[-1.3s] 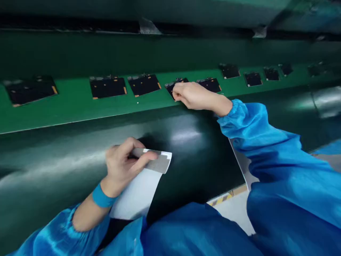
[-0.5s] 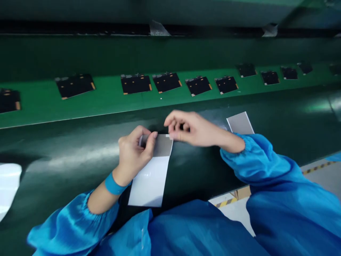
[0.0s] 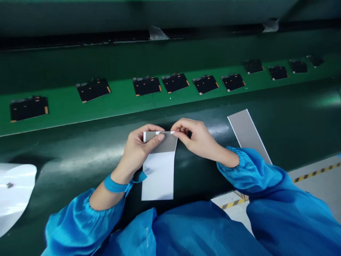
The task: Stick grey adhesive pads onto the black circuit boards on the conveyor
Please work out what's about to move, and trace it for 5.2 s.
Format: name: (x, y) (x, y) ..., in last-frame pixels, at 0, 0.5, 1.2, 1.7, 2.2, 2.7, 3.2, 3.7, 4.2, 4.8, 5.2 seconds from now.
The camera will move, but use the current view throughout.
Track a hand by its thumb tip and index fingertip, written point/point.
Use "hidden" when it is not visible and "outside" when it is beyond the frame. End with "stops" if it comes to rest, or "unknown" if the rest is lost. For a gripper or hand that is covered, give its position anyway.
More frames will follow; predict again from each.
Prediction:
white backing sheet with grey adhesive pads: (159, 165) (169, 165) (181, 161) (179, 161) (179, 161) (179, 161) (180, 160) (172, 149) (173, 154) stops
left hand: (166, 135)/(162, 136) (175, 135)/(172, 135) (186, 131)/(179, 131) (185, 132)/(176, 133) (186, 132)/(177, 133) (186, 132)/(178, 133) (186, 131)/(178, 132) (170, 123)/(162, 120) (172, 124)/(169, 130) stops
right hand: (175, 132)/(173, 134) (179, 131)/(178, 136) (183, 124)/(178, 121) (198, 86)/(196, 76) (205, 86)/(203, 73) (186, 86)/(186, 88) (196, 85)/(193, 87) (174, 117)/(175, 119) (175, 118)/(177, 124) (178, 120)/(174, 122) (184, 94)/(176, 87)

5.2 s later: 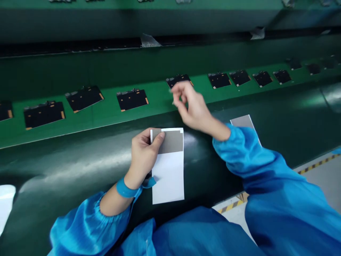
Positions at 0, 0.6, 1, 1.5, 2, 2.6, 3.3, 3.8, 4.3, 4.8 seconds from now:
right hand: (177, 101)/(168, 94) (184, 91)/(178, 84) (188, 87)/(185, 79) (155, 105)/(155, 106) (161, 103)/(161, 105) (170, 101)/(172, 100) (166, 125)/(164, 131) (167, 129)/(167, 132) (168, 128)/(160, 126) (166, 124)/(159, 119)

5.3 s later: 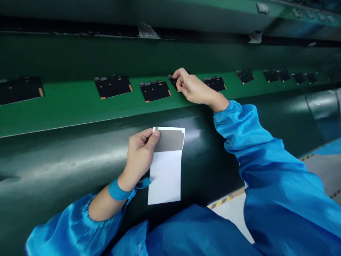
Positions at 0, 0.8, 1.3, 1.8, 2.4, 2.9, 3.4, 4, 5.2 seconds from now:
white backing sheet with grey adhesive pads: (166, 164) (166, 165) (166, 165) (166, 165) (166, 164) (168, 164) (163, 161) (158, 169) (162, 171)
left hand: (161, 132)/(160, 144) (161, 131)/(158, 145) (162, 131)/(161, 142) (163, 131)/(162, 142) (162, 131)/(160, 144) (161, 133)/(160, 143) (156, 129)/(157, 138) (167, 135)/(161, 138) (175, 139)/(168, 142)
right hand: (175, 90)/(171, 81) (187, 85)/(187, 65) (174, 100)/(173, 99) (183, 98)/(182, 98) (184, 99)/(184, 94) (161, 127)/(162, 135) (174, 129)/(176, 116) (175, 135)/(173, 123) (199, 88)/(201, 79)

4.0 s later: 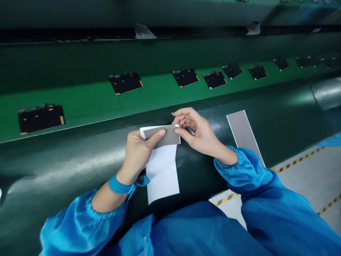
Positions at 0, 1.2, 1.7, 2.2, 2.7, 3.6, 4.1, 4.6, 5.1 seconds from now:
left hand: (168, 130)/(163, 134) (176, 134)/(169, 137) stops
right hand: (176, 130)/(174, 118) (199, 84)/(200, 74) (207, 81)/(206, 74) (232, 56)/(241, 42) (170, 87)/(176, 83) (193, 80)/(191, 83) (205, 79)/(196, 82) (207, 77)/(205, 80) (214, 76)/(211, 80)

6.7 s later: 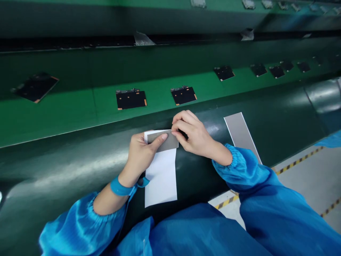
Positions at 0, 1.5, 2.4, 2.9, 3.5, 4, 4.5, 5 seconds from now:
right hand: (175, 130)/(176, 136) (198, 93)/(197, 90) (198, 83)/(202, 80) (205, 80)/(209, 78) (204, 81)/(208, 77) (190, 94)/(194, 94) (196, 94)/(198, 95) (171, 129)/(172, 134)

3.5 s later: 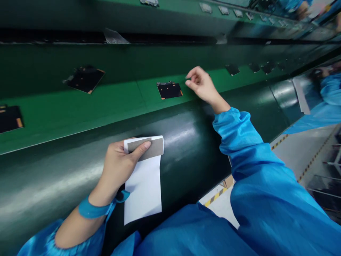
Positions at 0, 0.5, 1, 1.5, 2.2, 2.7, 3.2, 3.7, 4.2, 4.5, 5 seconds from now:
left hand: (154, 142)/(147, 147) (153, 142)/(147, 147) (153, 143)/(146, 147) (149, 141)/(145, 144) (145, 141)/(142, 154) (145, 141)/(137, 157) (147, 141)/(145, 151) (147, 141)/(142, 155) (147, 141)/(143, 154) (147, 141)/(144, 154) (147, 141)/(146, 152)
right hand: (183, 83)/(187, 78) (170, 95)/(174, 96) (177, 96)/(178, 96) (149, 135)/(151, 140) (152, 134)/(153, 140) (144, 134)/(133, 137) (143, 76)/(143, 67) (153, 79)/(145, 67) (154, 79)/(152, 70) (145, 83)/(146, 69) (130, 105)/(131, 106)

